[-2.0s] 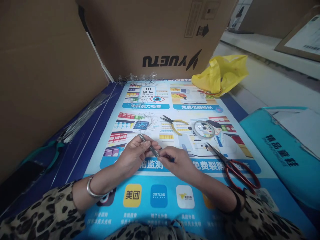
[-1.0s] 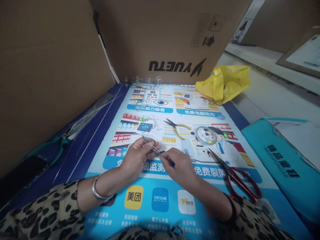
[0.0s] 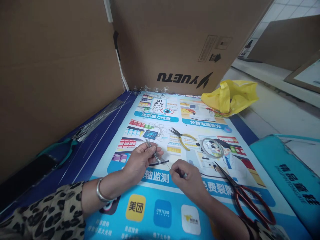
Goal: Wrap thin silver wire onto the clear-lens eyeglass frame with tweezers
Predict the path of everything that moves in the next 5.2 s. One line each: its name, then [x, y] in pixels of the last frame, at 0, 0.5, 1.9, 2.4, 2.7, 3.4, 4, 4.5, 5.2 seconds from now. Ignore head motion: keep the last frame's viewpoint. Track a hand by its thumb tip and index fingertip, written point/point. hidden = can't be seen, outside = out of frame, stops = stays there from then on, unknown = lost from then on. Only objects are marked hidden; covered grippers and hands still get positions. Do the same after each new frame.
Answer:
bundle of thin silver wires: [154, 151] [154, 154] [159, 158] [164, 162] [162, 156] [161, 158] [170, 168] [166, 171] [168, 164]
left hand: [157, 147]/[156, 146] [158, 148]/[158, 149] [162, 154]/[164, 152] [163, 160]/[167, 162] [163, 160]/[166, 150] [164, 163]/[166, 149] [169, 169]/[169, 176] [167, 168]/[175, 175] [161, 153]/[165, 155]
right hand: [175, 174]/[173, 177] [175, 174]/[173, 177] [173, 175]/[171, 178] [172, 168]/[171, 173] [173, 159]/[166, 154] [162, 159]/[162, 164] [168, 163]/[163, 158] [174, 158]/[168, 162] [174, 155]/[173, 159]

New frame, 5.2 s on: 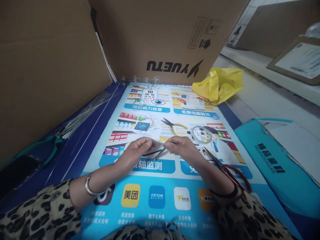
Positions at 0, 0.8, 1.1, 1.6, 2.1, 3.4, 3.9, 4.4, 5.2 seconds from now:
bundle of thin silver wires: [160, 153] [160, 148] [159, 151] [155, 151] [157, 150] [163, 143] [165, 152] [171, 162] [168, 158]
left hand: [153, 143]/[157, 144] [155, 152]/[157, 159] [156, 152]/[156, 160] [151, 139]/[157, 145] [148, 135]/[158, 143] [157, 148]/[152, 158] [154, 156]/[157, 156] [162, 169]/[159, 176] [159, 161]/[157, 175]
right hand: [166, 144]/[165, 148] [172, 137]/[167, 140] [166, 154]/[162, 144] [169, 150]/[167, 153] [166, 152]/[168, 159] [159, 157]/[162, 152] unknown

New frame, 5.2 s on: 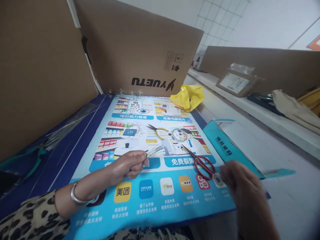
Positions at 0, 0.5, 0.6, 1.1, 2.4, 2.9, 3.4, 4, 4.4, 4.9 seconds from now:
bundle of thin silver wires: [153, 151] [148, 142] [149, 147] [146, 154] [151, 156] [145, 146] [138, 142] [134, 142] [137, 142] [134, 143]
left hand: [146, 154]/[145, 165] [143, 148]/[141, 157] [145, 152]/[141, 162] [140, 143]/[152, 159] unknown

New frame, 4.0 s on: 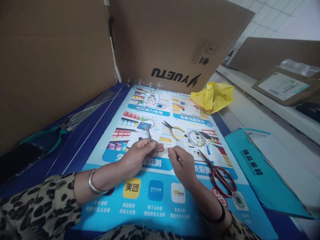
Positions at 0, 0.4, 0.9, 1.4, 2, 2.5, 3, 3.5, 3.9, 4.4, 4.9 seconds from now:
bundle of thin silver wires: [150, 139] [153, 139] [150, 140] [149, 141] [143, 129] [158, 138] [162, 145] [166, 139] [259, 141] outside outside
red-handled scissors: [216, 172] [216, 172] [216, 172] [216, 172] [216, 172] [216, 172] [216, 172] [217, 170] [246, 179] [309, 197] [319, 198]
left hand: [157, 143]/[159, 145] [160, 147]/[162, 150] [157, 142]/[158, 145] [155, 142]/[156, 145] [148, 133]/[150, 136] [155, 142]/[156, 149] [160, 150]/[154, 157] [166, 148]/[158, 153] [256, 151]/[237, 155] outside/[300, 163] outside/[309, 166]
right hand: [170, 150]/[171, 159] [170, 151]/[168, 159] [158, 156]/[159, 158] [159, 154]/[159, 159] [174, 149]/[176, 154] [171, 156]/[172, 158] [174, 153]/[174, 155] [228, 184]/[221, 170] unknown

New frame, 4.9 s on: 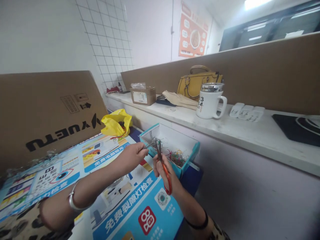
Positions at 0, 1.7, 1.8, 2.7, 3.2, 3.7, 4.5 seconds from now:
bundle of thin silver wires: [149, 145] [143, 142] [128, 144] [56, 229] [52, 237] outside [64, 236]
red-handled scissors: [163, 166] [159, 163] [154, 166] [102, 200] stops
left hand: [148, 150]/[143, 156] [143, 145]/[139, 152] [129, 151]/[123, 160] outside outside outside outside

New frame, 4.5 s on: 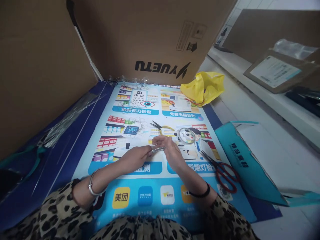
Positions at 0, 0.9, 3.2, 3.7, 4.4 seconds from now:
bundle of thin silver wires: [155, 150] [153, 150] [153, 162] [156, 162] [162, 161]
left hand: [150, 153]/[152, 156] [148, 154]/[151, 155] [150, 169]/[154, 161] [148, 165]/[156, 159] [147, 160]/[155, 156]
right hand: [168, 139]/[155, 139] [159, 153]/[155, 153] unknown

